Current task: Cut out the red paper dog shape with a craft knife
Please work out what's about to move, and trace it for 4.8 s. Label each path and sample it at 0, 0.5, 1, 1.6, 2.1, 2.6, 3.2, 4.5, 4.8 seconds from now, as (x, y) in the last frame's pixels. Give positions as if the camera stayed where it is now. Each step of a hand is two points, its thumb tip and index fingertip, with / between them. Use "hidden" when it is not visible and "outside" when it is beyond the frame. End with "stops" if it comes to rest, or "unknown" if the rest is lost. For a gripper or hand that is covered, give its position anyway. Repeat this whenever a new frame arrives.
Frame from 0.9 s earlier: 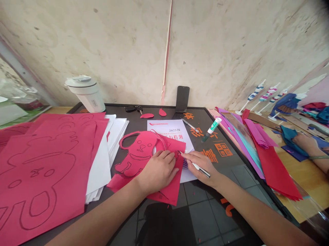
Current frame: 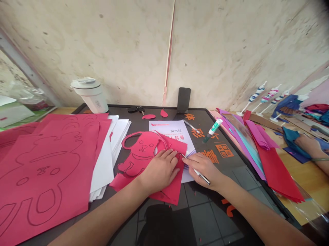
silver craft knife: (197, 172) (200, 171) (200, 164) (195, 172) (188, 180) (194, 192) (193, 172) (215, 152) (212, 150)
red paper dog shape: (146, 158) (146, 158) (146, 158) (152, 165) (153, 164) (159, 163) (151, 165) (170, 189) (162, 186)
red paper border offcut: (172, 191) (172, 191) (172, 191) (173, 186) (170, 179) (171, 176) (172, 182) (160, 223) (157, 228)
left hand: (178, 166)/(179, 158) (179, 168)/(180, 161) (176, 157)/(178, 154) (147, 193)/(157, 184) (148, 183)/(158, 179) (152, 178)/(167, 170) (133, 170)/(130, 160) (175, 154)/(167, 135) (171, 155)/(168, 147)
right hand: (191, 164)/(180, 162) (192, 165)/(182, 162) (192, 159)/(184, 154) (190, 177)/(186, 174) (180, 188)/(181, 184) (186, 183)/(185, 192) (188, 169)/(185, 173) (205, 162)/(209, 152) (202, 158)/(207, 149)

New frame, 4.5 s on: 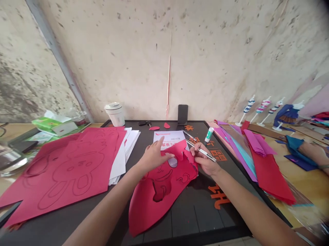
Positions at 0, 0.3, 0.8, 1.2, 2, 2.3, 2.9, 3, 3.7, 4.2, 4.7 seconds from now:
silver craft knife: (202, 151) (201, 150) (204, 147) (204, 154) (213, 150) (215, 150) (211, 148) (209, 151) (204, 149) (199, 153) (204, 149)
red paper dog shape: (164, 176) (159, 173) (160, 169) (170, 173) (175, 167) (176, 164) (181, 156) (179, 162) (181, 163) (180, 165) (183, 164)
red paper border offcut: (157, 205) (154, 210) (160, 206) (179, 204) (172, 197) (174, 193) (177, 186) (179, 191) (187, 189) (183, 206) (217, 220)
left hand: (171, 153)/(166, 140) (168, 154)/(167, 150) (165, 145)/(164, 150) (175, 148)/(179, 148) (168, 146)/(164, 134) (171, 146)/(168, 141) (160, 155)/(166, 145) (148, 181)/(159, 175) (166, 182)/(165, 162) (168, 234)/(176, 234) outside
right hand: (194, 159)/(198, 151) (193, 157)/(197, 150) (196, 153)/(200, 147) (189, 160)/(193, 152) (198, 146)/(199, 146) (201, 150)/(199, 148) (209, 152)/(204, 153) (216, 153)/(206, 153) (194, 149)/(198, 150) (192, 158)/(195, 154) (193, 152)/(198, 150)

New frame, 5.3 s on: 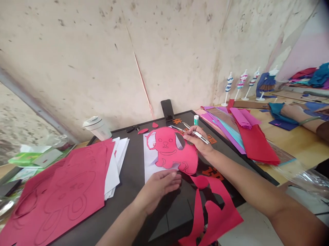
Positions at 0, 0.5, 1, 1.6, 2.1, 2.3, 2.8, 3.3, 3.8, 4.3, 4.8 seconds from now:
silver craft knife: (197, 134) (189, 141) (184, 157) (198, 134) (202, 133) (186, 150) (186, 156) (186, 155) (185, 150) (184, 155) (188, 156)
red paper dog shape: (171, 151) (159, 147) (154, 150) (150, 152) stops
red paper border offcut: (213, 208) (213, 208) (193, 197) (199, 174) (180, 170) (159, 159) (166, 160) (176, 158) (166, 154) (174, 161) (174, 159)
right hand: (184, 137)/(190, 133) (178, 143)/(181, 144) (179, 168)/(180, 162) (185, 136)/(191, 133) (189, 133)/(195, 131) (174, 152)/(181, 149) (171, 159)/(180, 154) (175, 158)/(181, 155) (173, 159)/(179, 150) (177, 159)/(179, 156) (178, 160)/(179, 154)

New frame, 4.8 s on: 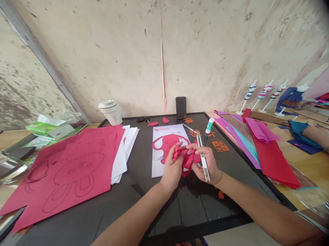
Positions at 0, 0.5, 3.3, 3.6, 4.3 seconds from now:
silver craft knife: (203, 159) (200, 163) (192, 148) (194, 147) (197, 147)
red paper dog shape: (170, 147) (170, 147) (177, 151) (175, 150) (176, 155)
red paper border offcut: (188, 159) (189, 160) (142, 132) stops
left hand: (185, 153)/(182, 144) (186, 153)/(193, 146) (149, 135)/(140, 127) (160, 156)/(151, 145) (170, 173)/(166, 153)
right hand: (191, 161)/(195, 155) (184, 171)/(191, 169) (184, 153)/(188, 145) (186, 151)/(190, 144) (188, 151)/(191, 144)

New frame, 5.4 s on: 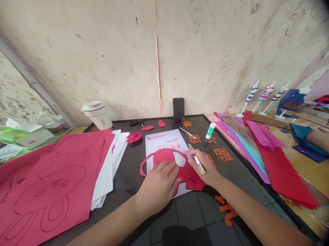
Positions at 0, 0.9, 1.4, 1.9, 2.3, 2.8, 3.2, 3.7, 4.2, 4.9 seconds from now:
silver craft knife: (197, 161) (203, 155) (207, 154) (205, 150) (197, 152) (199, 150) (196, 152) (199, 152) stops
red paper dog shape: (175, 171) (177, 178) (177, 179) (176, 178) (176, 178) (176, 178) (176, 178) (176, 178) (176, 178) (173, 177)
left hand: (178, 177)/(179, 171) (186, 177)/(184, 160) (185, 180)/(182, 163) (178, 173)/(176, 157) (179, 173)/(177, 157) (179, 173)/(177, 158) (178, 172)/(177, 159) (178, 171)/(178, 160) (177, 171)/(178, 160) (147, 150)/(144, 159)
right hand: (189, 160)/(187, 159) (195, 152)/(194, 155) (203, 148)/(196, 146) (195, 147)/(192, 146) (187, 153)/(184, 152) (190, 149)/(186, 150) (187, 152)/(183, 151) (189, 153)/(186, 153) (190, 153)/(186, 155) (190, 148)/(187, 149)

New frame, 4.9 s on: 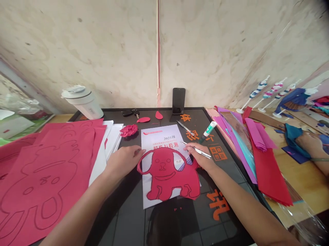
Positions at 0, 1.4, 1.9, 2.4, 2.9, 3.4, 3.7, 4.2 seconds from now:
left hand: (144, 148)/(140, 157) (151, 149)/(147, 152) (151, 149)/(148, 149) (150, 152)/(147, 148) (149, 156)/(147, 155) (146, 159)/(146, 155) (146, 157)/(146, 154) (142, 153)/(141, 145)
right hand: (188, 148)/(185, 147) (186, 152)/(186, 148) (186, 153)/(187, 149) (187, 153)/(188, 149) (187, 153)/(187, 149) (186, 152)/(187, 149) (190, 146)/(190, 143) (192, 144)/(189, 143)

